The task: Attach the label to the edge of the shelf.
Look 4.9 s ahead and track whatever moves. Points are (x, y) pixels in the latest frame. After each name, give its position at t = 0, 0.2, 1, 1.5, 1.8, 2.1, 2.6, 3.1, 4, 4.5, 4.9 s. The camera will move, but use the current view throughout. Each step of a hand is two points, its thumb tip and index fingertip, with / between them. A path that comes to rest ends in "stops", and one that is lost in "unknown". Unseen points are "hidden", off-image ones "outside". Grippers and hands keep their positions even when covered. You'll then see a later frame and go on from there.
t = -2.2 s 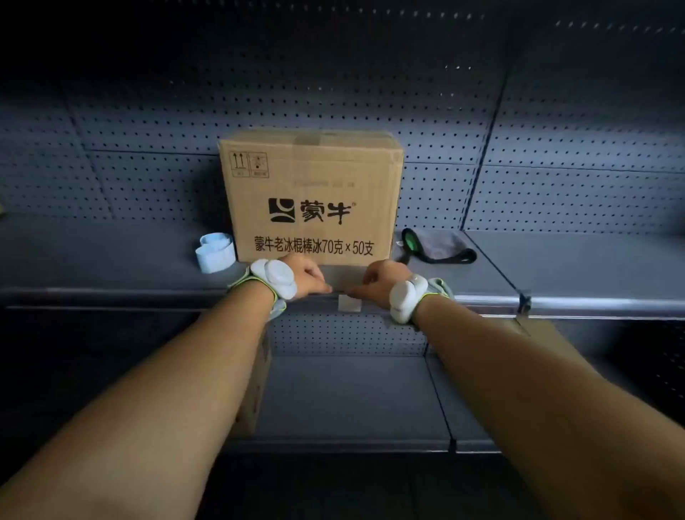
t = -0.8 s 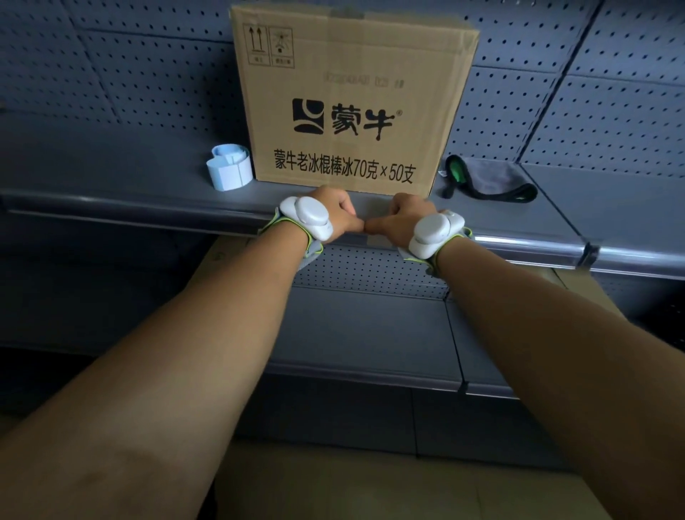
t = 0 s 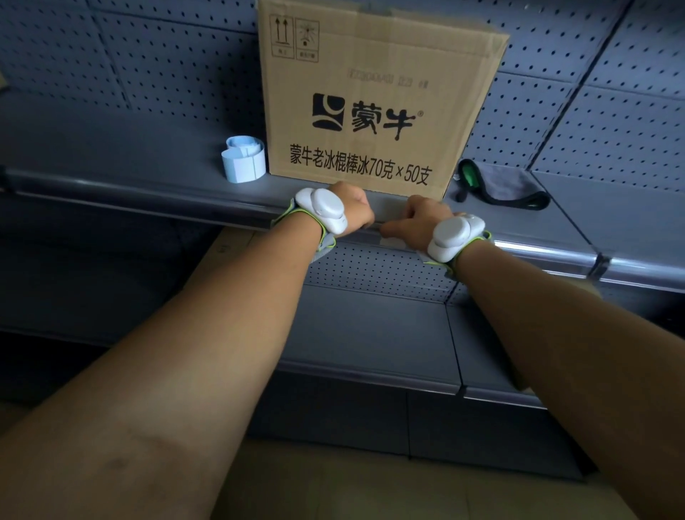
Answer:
left hand: (365, 221)/(361, 226) (369, 223)/(366, 221) (371, 223)/(364, 220) (373, 222)/(363, 223) (377, 222)/(365, 224) (386, 228)/(374, 213) (393, 227)/(385, 226) (393, 228)/(383, 229) (385, 230)/(380, 230) (377, 236)/(377, 233) (382, 231)/(381, 231)
right hand: (376, 229)/(405, 225) (374, 227)/(403, 224) (389, 222)/(400, 224) (391, 214)/(395, 217) (391, 218)/(398, 221) (397, 218)/(392, 215) (398, 221)/(396, 218) (397, 222)/(397, 218) (390, 226)/(396, 217) (394, 221)/(401, 216) (399, 222)/(404, 218)

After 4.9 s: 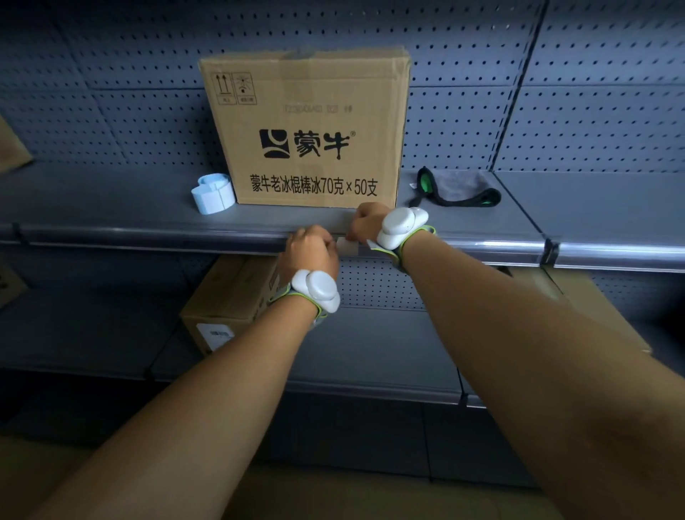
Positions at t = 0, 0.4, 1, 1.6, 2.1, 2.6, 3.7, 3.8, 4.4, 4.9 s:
left hand: (330, 243)/(332, 244) (335, 241)/(335, 247) (330, 249)/(324, 239) (335, 241)/(335, 245) (336, 232)/(332, 233) (306, 231)/(318, 230) (300, 235)/(316, 237) (299, 235)/(314, 236) (326, 246)/(320, 239) (334, 246)/(331, 249)
right hand: (351, 233)/(355, 229) (348, 237)/(355, 232) (350, 236)/(356, 231) (349, 236)/(355, 231) (354, 231)/(354, 230) (327, 240)/(353, 233) unknown

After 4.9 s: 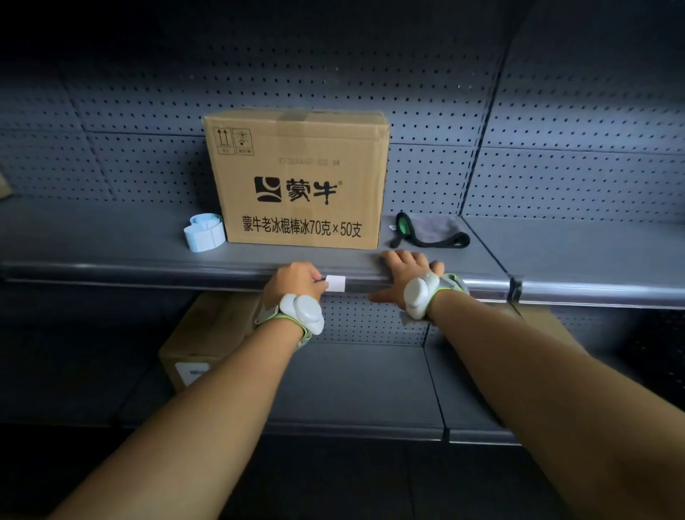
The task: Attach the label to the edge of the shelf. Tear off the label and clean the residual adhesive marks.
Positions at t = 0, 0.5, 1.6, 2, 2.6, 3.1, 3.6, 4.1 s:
left hand: (324, 282)/(321, 285) (319, 280)/(325, 288) (331, 280)/(325, 289) (334, 279)/(323, 281) (329, 283)/(323, 282) (331, 282)/(328, 284) (336, 299)/(333, 299) (322, 327)/(320, 319)

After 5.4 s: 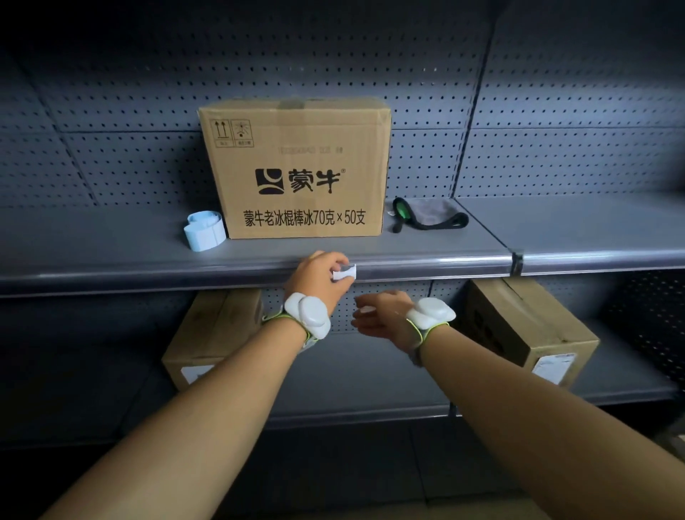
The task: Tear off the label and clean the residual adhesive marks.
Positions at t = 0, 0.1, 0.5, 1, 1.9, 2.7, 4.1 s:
left hand: (348, 277)/(347, 264) (352, 267)/(350, 250) (358, 258)/(346, 255) (354, 273)/(353, 267) (346, 274)/(345, 265) (351, 272)/(347, 271) (350, 275)/(349, 277)
right hand: (357, 303)/(355, 306) (361, 288)/(357, 294) (371, 249)/(355, 277) (368, 248)/(351, 275) (371, 247)/(351, 274) (370, 249)/(352, 277) (367, 250)/(361, 274)

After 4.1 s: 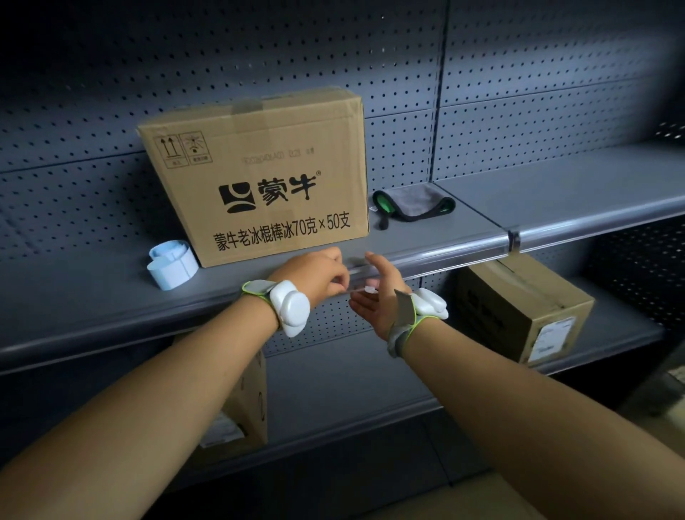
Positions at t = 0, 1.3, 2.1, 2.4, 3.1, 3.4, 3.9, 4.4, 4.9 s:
small white adhesive label: hidden (358, 273) (389, 279) (378, 293) (356, 311) (347, 312) (331, 314) (295, 246) (307, 242)
left hand: (346, 286)/(345, 288) (358, 272)/(360, 260) (388, 293)/(390, 266) (377, 299)/(382, 282) (352, 316)/(344, 290) (339, 323)/(336, 311) (338, 318)/(341, 311) (299, 250)/(297, 236) (309, 241)/(315, 240)
right hand: (360, 255)/(356, 281) (374, 279)/(380, 276) (391, 284)/(390, 282) (381, 297)/(376, 300) (356, 319)/(354, 314) (343, 318)/(339, 318) (340, 320)/(346, 306) (344, 279)/(338, 286) (342, 281)/(339, 288)

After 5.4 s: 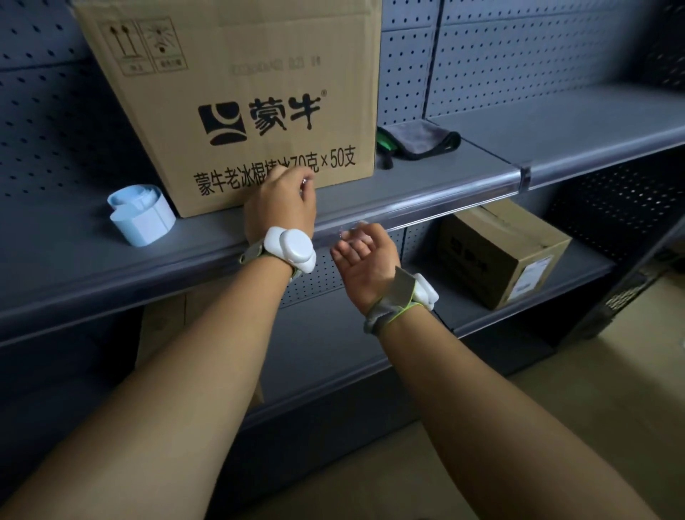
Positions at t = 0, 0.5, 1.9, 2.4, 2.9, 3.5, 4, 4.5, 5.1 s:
right hand: (353, 227)/(354, 234) (350, 230)/(352, 232) (354, 229)/(351, 232) (352, 236)/(351, 235) (351, 232)/(351, 233) (348, 235)/(348, 232) (346, 233)/(349, 231) (346, 233)/(348, 231) (363, 256)/(349, 245)

